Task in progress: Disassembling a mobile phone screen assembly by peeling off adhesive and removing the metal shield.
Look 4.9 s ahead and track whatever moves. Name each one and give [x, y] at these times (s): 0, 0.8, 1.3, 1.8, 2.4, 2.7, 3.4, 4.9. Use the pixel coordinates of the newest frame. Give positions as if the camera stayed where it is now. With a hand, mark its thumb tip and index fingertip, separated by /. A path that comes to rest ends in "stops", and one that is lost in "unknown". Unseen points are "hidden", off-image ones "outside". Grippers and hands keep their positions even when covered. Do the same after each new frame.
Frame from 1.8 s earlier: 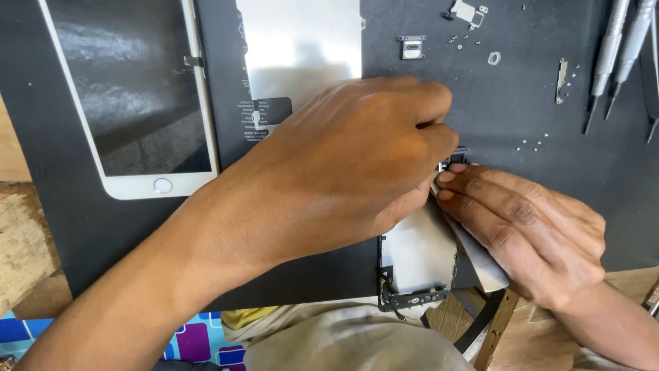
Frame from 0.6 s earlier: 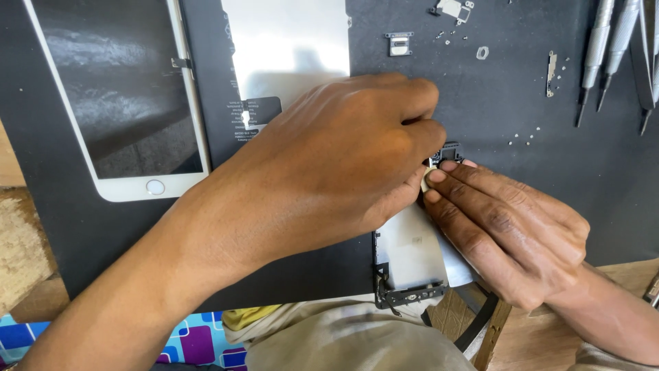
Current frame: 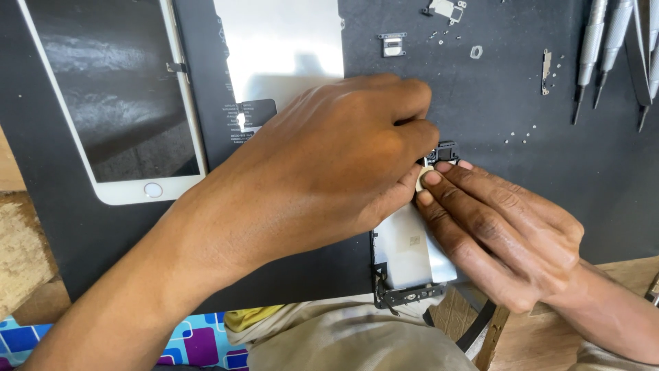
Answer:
flat metal pry blade: [436, 242] [440, 243] [455, 242] [482, 222] [488, 221] [486, 221] [484, 226] [472, 232]
left hand: [413, 159]/[381, 173] [413, 163]/[383, 171] [412, 162]/[384, 172] [401, 153]/[374, 176] [401, 153]/[371, 176] [395, 150]/[370, 179] [404, 161]/[385, 181] [410, 157]/[387, 176]
right hand: [428, 201]/[417, 192] [438, 209]/[424, 192] [447, 202]/[430, 187] [456, 206]/[450, 188] [450, 193]/[454, 190] [447, 196]/[452, 191] [450, 202]/[450, 196] [440, 195]/[437, 191]

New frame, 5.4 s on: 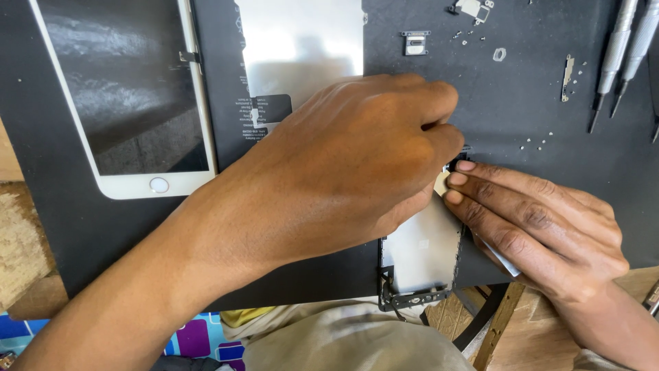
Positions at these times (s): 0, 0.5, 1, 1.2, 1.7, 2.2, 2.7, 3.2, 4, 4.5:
flat metal pry blade: [485, 239] [494, 235] [498, 230] [498, 230] [499, 229] [496, 235] [498, 230] [500, 227] [505, 224] [505, 221]
right hand: [453, 198]/[451, 199] [457, 198]/[456, 201] [465, 197]/[458, 204] [471, 199]/[460, 205] [468, 194]/[456, 198] [461, 202]/[457, 209] [473, 199]/[457, 202] [469, 195]/[462, 195] [468, 192]/[459, 192] [480, 196]/[457, 190]

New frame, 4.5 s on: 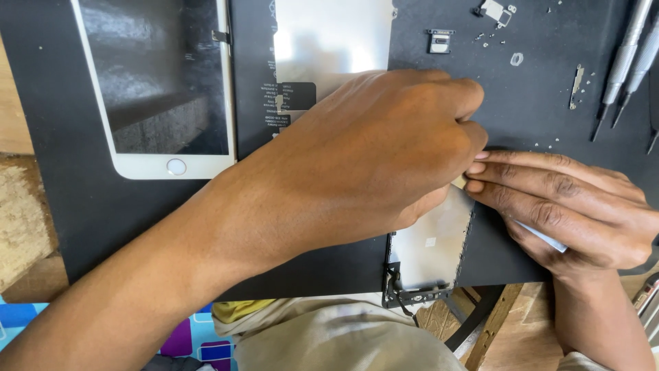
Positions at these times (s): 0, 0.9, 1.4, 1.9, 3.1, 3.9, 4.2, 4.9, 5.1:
flat metal pry blade: [517, 221] [511, 229] [506, 234] [486, 236] [514, 246] [536, 229] [519, 211] [504, 194] [507, 198]
left hand: [436, 166]/[423, 170] [430, 153]/[413, 172] [440, 155]/[410, 176] [444, 156]/[414, 174] [459, 178]/[455, 172] [448, 178]/[453, 169] [447, 174]/[453, 169] [445, 168]/[444, 167] [446, 168]/[445, 167]
right hand: [494, 195]/[470, 189] [513, 223]/[480, 192] [514, 221]/[473, 192] [481, 211]/[465, 187] [512, 234]/[490, 198] [506, 199]/[500, 202] [490, 182]/[485, 185] [496, 178]/[485, 182] [497, 184]/[484, 183]

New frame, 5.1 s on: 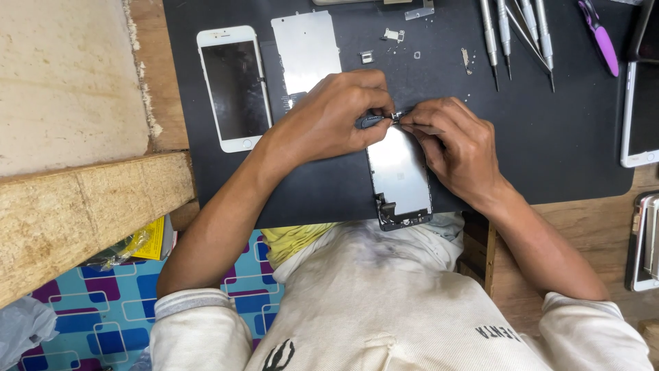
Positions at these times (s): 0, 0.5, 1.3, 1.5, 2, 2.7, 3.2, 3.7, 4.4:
flat metal pry blade: [424, 128] [420, 133] [408, 157] [405, 159] [404, 161] [407, 162] [411, 159] [415, 157] [417, 156]
right hand: [416, 121]/[407, 122] [415, 119]/[405, 122] [405, 132]/[402, 132] [404, 135]/[400, 134] [402, 134]/[400, 137] [401, 133]/[401, 138] [405, 133]/[401, 135] stops

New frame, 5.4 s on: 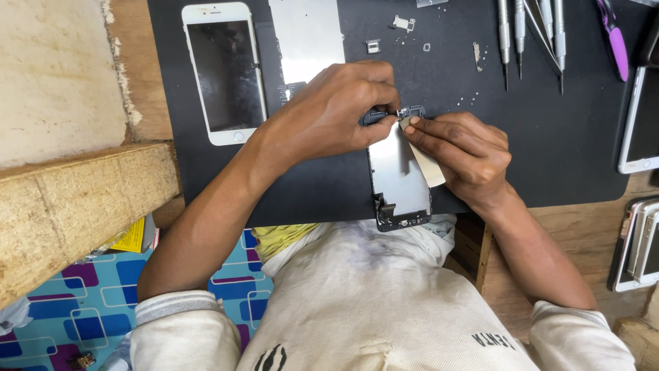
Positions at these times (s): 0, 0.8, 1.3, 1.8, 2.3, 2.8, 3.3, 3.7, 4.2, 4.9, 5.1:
flat metal pry blade: [424, 157] [425, 156] [422, 156] [420, 157] [417, 161] [418, 161] [422, 156] [422, 154] [425, 153] [434, 152] [438, 150]
left hand: [389, 117]/[385, 119] [390, 117]/[386, 117] [391, 118]/[384, 119] [389, 118]/[388, 118] [394, 118]/[392, 116] [393, 111]/[398, 111] [390, 124]/[394, 112] [390, 127]/[387, 112] [391, 152]/[386, 116] [391, 127]/[389, 107] [390, 122]/[390, 107]

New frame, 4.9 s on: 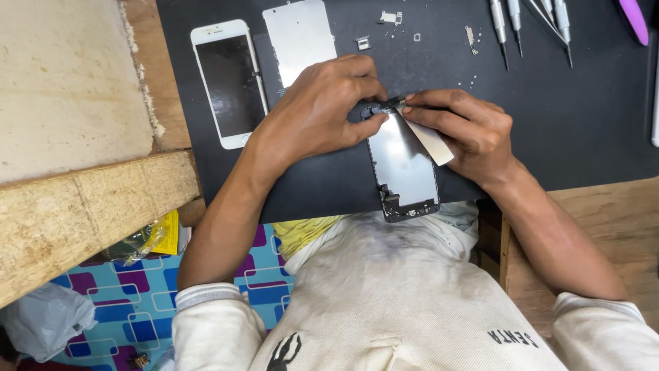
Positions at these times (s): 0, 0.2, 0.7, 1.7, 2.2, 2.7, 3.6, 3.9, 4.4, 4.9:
flat metal pry blade: [427, 137] [431, 135] [436, 135] [440, 119] [439, 115] [436, 125] [429, 138] [426, 138] [428, 139] [437, 112]
left hand: [384, 118]/[382, 98] [383, 112]/[382, 98] [384, 104]/[384, 98] [391, 114]/[379, 100] [391, 103]/[386, 96] [393, 103]/[388, 95] [393, 97]/[382, 96] stops
right hand: [417, 112]/[406, 114] [414, 117]/[411, 113] [415, 114]/[416, 116] [427, 104]/[423, 109] [423, 106]/[420, 107] [417, 113]/[416, 117] [411, 113]/[411, 121] [410, 110]/[409, 119] [408, 115]/[408, 119] [427, 103]/[423, 107]

